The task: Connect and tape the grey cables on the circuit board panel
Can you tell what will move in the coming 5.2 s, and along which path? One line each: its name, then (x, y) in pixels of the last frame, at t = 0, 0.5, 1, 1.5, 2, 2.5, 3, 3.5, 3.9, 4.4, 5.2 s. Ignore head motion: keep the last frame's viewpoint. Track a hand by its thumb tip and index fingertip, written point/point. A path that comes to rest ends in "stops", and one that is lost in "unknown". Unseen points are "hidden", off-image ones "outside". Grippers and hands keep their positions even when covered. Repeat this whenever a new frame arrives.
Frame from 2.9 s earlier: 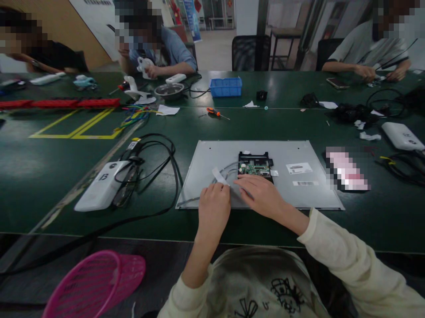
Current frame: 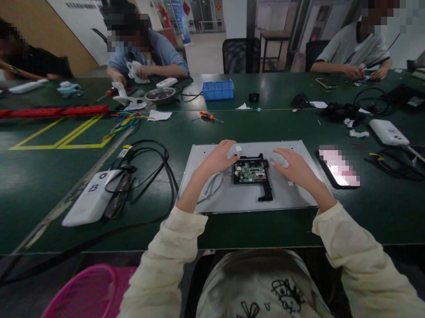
short white tape piece: hidden (294, 163) (294, 163) (294, 163) (294, 163) (294, 163) (294, 163) (294, 163) (289, 162) (285, 161) (268, 167)
left hand: (238, 158)/(238, 144) (240, 181)/(241, 152) (240, 181)/(240, 149) (240, 178)/(239, 147) (235, 144)/(237, 140) (235, 145)/(238, 145) (235, 150)/(241, 150) (235, 150)/(240, 149) (236, 150)/(240, 150) (241, 144)/(245, 145) (265, 169)/(266, 171)
right hand: (274, 164)/(271, 151) (261, 182)/(259, 154) (260, 180)/(258, 153) (259, 178)/(258, 151) (257, 176)/(259, 152) (257, 176)/(258, 152) (257, 176)/(257, 152) (257, 175)/(258, 151) (284, 155)/(281, 146) (287, 163)/(283, 159) (269, 170)/(265, 157)

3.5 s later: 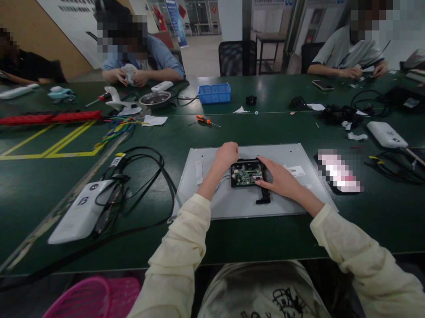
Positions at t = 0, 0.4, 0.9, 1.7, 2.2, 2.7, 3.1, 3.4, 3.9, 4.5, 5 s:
long white tape strip: (199, 171) (199, 171) (199, 171) (199, 171) (199, 171) (199, 171) (199, 171) (199, 171) (200, 172) (210, 185) (209, 190)
short white tape piece: (293, 169) (289, 168) (285, 167) (268, 175) (269, 176) (268, 177) (268, 177) (270, 178) hidden hidden (269, 180)
left hand: (234, 156)/(238, 155) (235, 156)/(239, 156) (240, 151)/(244, 152) (265, 176)/(266, 179) (253, 171)/(262, 170) (258, 180)/(265, 179) (257, 179)/(266, 179) (240, 164)/(250, 156) (199, 169)/(203, 160) (202, 172)/(204, 171) (205, 185)/(208, 177)
right hand: (257, 183)/(257, 157) (284, 161)/(280, 152) (287, 168)/(283, 164) (270, 177)/(265, 164) (273, 175)/(268, 171) (269, 178)/(267, 176) (270, 177)/(268, 178) (273, 171)/(270, 171) (268, 175)/(263, 175) (262, 179)/(253, 172) (222, 228)/(215, 206)

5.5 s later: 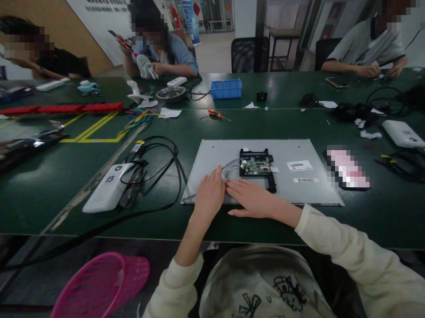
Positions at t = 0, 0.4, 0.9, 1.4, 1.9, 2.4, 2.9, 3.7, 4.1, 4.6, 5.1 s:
long white tape strip: (223, 178) (223, 179) (223, 179) (224, 179) (222, 176) (218, 171) (218, 165) (206, 157) (206, 161) stops
short white tape piece: (274, 169) (274, 169) (274, 169) (274, 169) (274, 169) (274, 169) (275, 168) (285, 161) (290, 157) stops
left hand: (222, 181)/(222, 168) (222, 182)/(222, 168) (223, 183)/(222, 168) (224, 182)/(222, 167) (221, 179)/(219, 165) (233, 190)/(233, 183) (219, 174)/(220, 177) (219, 170)/(217, 173) (245, 149)/(246, 143) (247, 149)/(248, 145) (245, 143)/(247, 139)
right hand: (228, 215)/(224, 189) (230, 221)/(224, 191) (228, 217)/(225, 191) (229, 212)/(226, 190) (233, 200)/(227, 188) (265, 165)/(258, 158) (276, 172)/(270, 165) (286, 163)/(279, 158) (261, 181)/(251, 173) stops

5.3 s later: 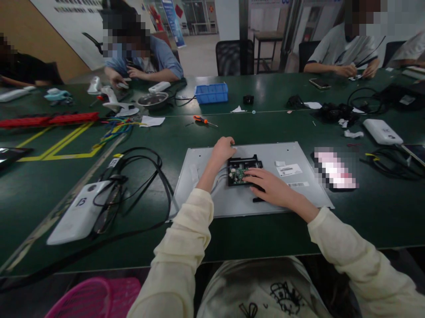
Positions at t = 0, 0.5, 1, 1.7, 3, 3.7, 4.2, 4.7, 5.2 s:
left hand: (233, 150)/(235, 144) (231, 148)/(235, 145) (237, 167)/(236, 153) (238, 171)/(238, 157) stops
right hand: (252, 189)/(242, 181) (252, 190)/(242, 181) (253, 190)/(242, 181) (274, 168)/(270, 163) (272, 167)/(267, 162) (271, 166)/(266, 159) (275, 164)/(272, 159) (267, 160)/(267, 156) (235, 153)/(233, 150)

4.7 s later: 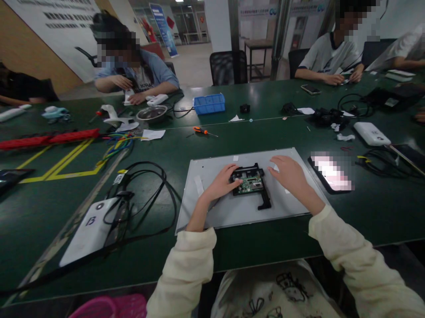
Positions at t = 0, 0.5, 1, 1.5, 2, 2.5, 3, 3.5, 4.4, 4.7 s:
short white tape piece: (275, 168) (275, 168) (275, 168) (275, 168) (275, 168) (275, 168) (278, 170) (274, 175) (267, 185) (267, 185)
small white tape tab: (236, 158) (237, 159) (244, 158) (254, 164) stops
left hand: (242, 180)/(242, 167) (242, 181)/(242, 166) (242, 182)/(241, 167) (241, 181)/(238, 164) (242, 181)/(238, 164) (242, 181)/(238, 164) (242, 181)/(239, 165) (243, 182)/(239, 162) (260, 190)/(267, 186) (260, 190)/(267, 186)
right hand: (269, 167)/(268, 163) (238, 162)/(236, 158) (247, 156)/(244, 157) (256, 163)/(252, 164) (253, 167)/(249, 169) (257, 167)/(252, 163) (280, 167)/(276, 161) (277, 171)/(277, 169) (267, 184)/(266, 181) (270, 184)/(268, 184)

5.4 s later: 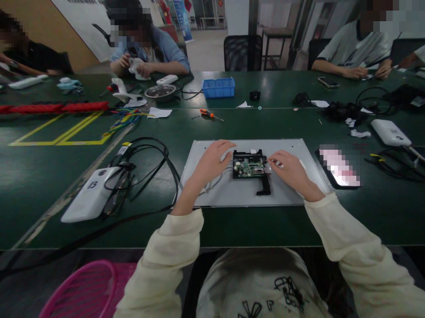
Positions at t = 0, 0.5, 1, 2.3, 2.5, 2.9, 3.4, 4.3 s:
long white tape strip: (199, 165) (200, 166) (205, 162) (222, 181) stops
left hand: (231, 154)/(238, 148) (200, 163)/(202, 154) (200, 155)/(200, 155) (222, 180)/(221, 177) (221, 180)/(220, 175) (216, 175)/(214, 176) (213, 173)/(212, 175) (222, 172)/(219, 171)
right hand: (272, 163)/(267, 163) (269, 165)/(263, 166) (268, 167)/(263, 167) (250, 182)/(241, 177) (232, 203)/(224, 189) (230, 209)/(223, 191) (231, 211)/(224, 194) (261, 169)/(255, 165)

